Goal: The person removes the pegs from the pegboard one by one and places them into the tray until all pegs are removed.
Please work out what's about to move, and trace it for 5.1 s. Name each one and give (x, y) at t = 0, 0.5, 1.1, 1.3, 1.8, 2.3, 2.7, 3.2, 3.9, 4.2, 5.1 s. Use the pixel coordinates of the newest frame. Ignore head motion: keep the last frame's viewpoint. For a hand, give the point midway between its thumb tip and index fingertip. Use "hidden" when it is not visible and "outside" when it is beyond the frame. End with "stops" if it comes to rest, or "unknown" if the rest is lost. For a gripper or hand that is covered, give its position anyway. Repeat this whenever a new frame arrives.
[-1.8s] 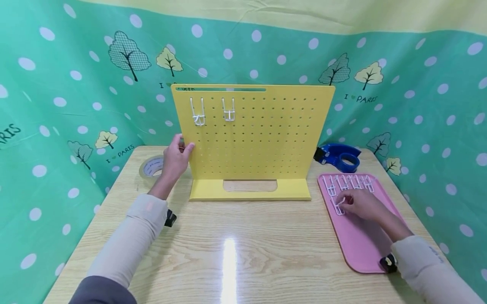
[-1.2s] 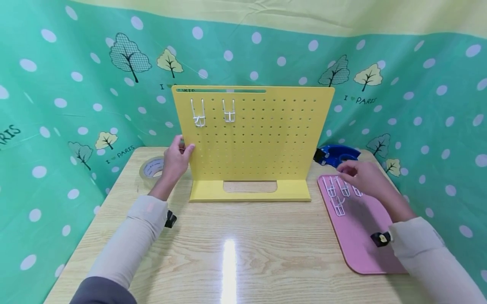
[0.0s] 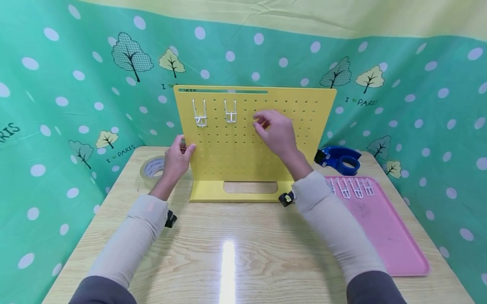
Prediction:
white wire peg hook: (231, 113) (229, 113) (230, 113) (229, 112) (253, 127) (286, 143) (311, 151) (337, 168) (355, 198) (355, 207) (354, 208)
right hand: (251, 119) (227, 115) (228, 111) (228, 112) (251, 127) (285, 143) (311, 152) (340, 170) (356, 199) (355, 206) (360, 206)

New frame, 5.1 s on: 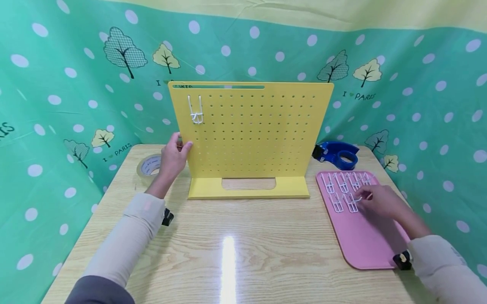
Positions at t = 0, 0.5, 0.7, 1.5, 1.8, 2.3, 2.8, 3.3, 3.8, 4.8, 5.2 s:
white wire peg hook: (196, 111) (196, 111) (196, 111) (196, 111) (196, 111) (196, 111) (195, 112) (195, 111) (205, 114) (269, 143) (288, 153)
right hand: (358, 201) (351, 169) (336, 159) (261, 130) (240, 121) (207, 118) (189, 114) (189, 112) (200, 117) (266, 145) (288, 156)

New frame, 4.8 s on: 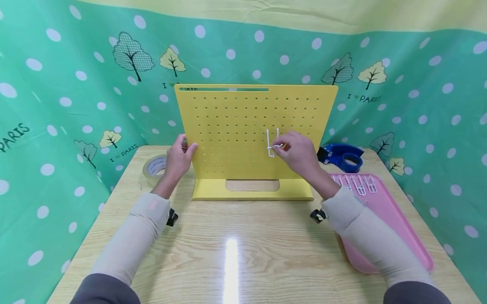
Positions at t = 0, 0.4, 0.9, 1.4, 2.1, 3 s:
white wire peg hook: (272, 144) (292, 155) (329, 167) (362, 180) (375, 206) (371, 207)
right hand: (270, 147) (292, 158) (330, 170) (364, 181) (376, 208) (372, 210)

